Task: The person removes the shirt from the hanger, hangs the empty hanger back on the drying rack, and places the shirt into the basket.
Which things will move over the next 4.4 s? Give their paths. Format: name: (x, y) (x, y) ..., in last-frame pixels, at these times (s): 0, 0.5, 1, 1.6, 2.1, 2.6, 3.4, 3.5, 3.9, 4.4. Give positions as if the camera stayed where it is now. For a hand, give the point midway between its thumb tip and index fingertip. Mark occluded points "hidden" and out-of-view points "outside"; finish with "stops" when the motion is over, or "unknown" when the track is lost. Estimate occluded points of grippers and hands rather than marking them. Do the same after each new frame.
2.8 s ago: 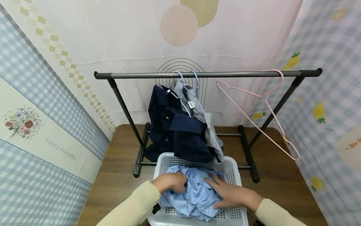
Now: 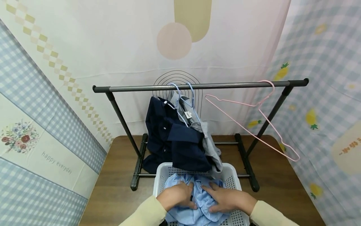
gray collared shirt: (205, 134) (205, 134) (205, 134) (205, 134) (205, 134) (205, 134) (205, 134) (207, 135) (211, 136) (220, 138)
blue wire hanger: (194, 110) (194, 110) (194, 110) (194, 110) (194, 110) (194, 110) (194, 110) (195, 109) (198, 109) (207, 109)
right hand: (206, 198) (208, 197) (209, 195) (221, 186) (225, 153) (215, 142) (210, 137) (210, 137) (217, 135) (238, 139)

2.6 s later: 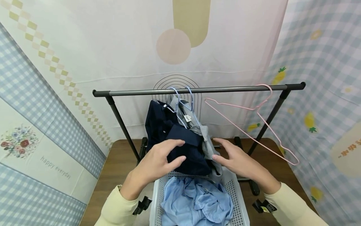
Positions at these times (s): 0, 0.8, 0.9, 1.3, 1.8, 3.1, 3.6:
gray collared shirt: (205, 138) (205, 138) (207, 138) (211, 140) (219, 141) (243, 145) (244, 146)
blue wire hanger: (193, 113) (193, 113) (194, 112) (197, 113) (206, 112) (225, 112) (226, 112)
left hand: (186, 151) (183, 133) (183, 131) (183, 123) (183, 116) (227, 101) (231, 106)
right hand: (214, 146) (210, 140) (210, 141) (216, 139) (237, 142) (264, 128) (264, 133)

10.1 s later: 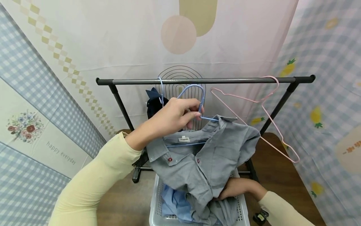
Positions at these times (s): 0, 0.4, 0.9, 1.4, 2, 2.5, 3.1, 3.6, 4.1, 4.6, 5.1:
gray collared shirt: hidden (204, 165) (203, 164) (204, 165) (204, 168) (204, 168) (205, 170) (207, 170) (206, 169) (207, 170) (202, 173)
blue wire hanger: hidden (197, 127) (198, 127) (200, 128) (198, 130) (197, 129) (196, 131) (194, 132) (191, 131) (191, 132) (189, 127)

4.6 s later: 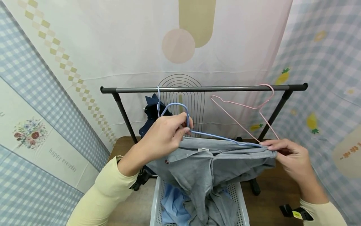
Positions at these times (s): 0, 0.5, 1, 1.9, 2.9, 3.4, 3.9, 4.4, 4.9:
gray collared shirt: (207, 175) (202, 178) (200, 185) (201, 186) (202, 187) stops
blue wire hanger: (191, 137) (189, 133) (194, 137) (199, 140) (204, 140) (207, 141) (217, 137) (225, 137) (233, 139)
left hand: (191, 129) (187, 123) (197, 128) (201, 129) (207, 128) (208, 128) (191, 140) (180, 140) (171, 146)
right hand: (269, 151) (257, 159) (243, 174) (260, 152) (238, 156) (244, 154) (253, 154) (260, 155) (269, 158)

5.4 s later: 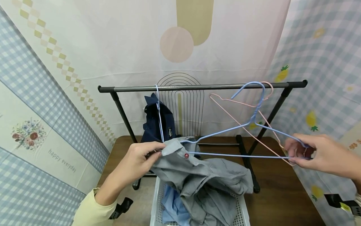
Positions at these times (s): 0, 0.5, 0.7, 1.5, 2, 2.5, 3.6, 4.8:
gray collared shirt: (203, 183) (206, 185) (209, 185) (208, 185) (208, 185) (208, 185) (211, 187) (208, 193)
blue wire hanger: (249, 135) (255, 126) (253, 122) (243, 114) (244, 118) (244, 120) (241, 118) (241, 118)
left hand: (166, 151) (176, 163) (182, 165) (186, 158) (185, 157) (184, 153) (198, 171) (198, 191)
right hand: (289, 156) (296, 151) (291, 148) (273, 141) (272, 147) (269, 145) (222, 177) (217, 187)

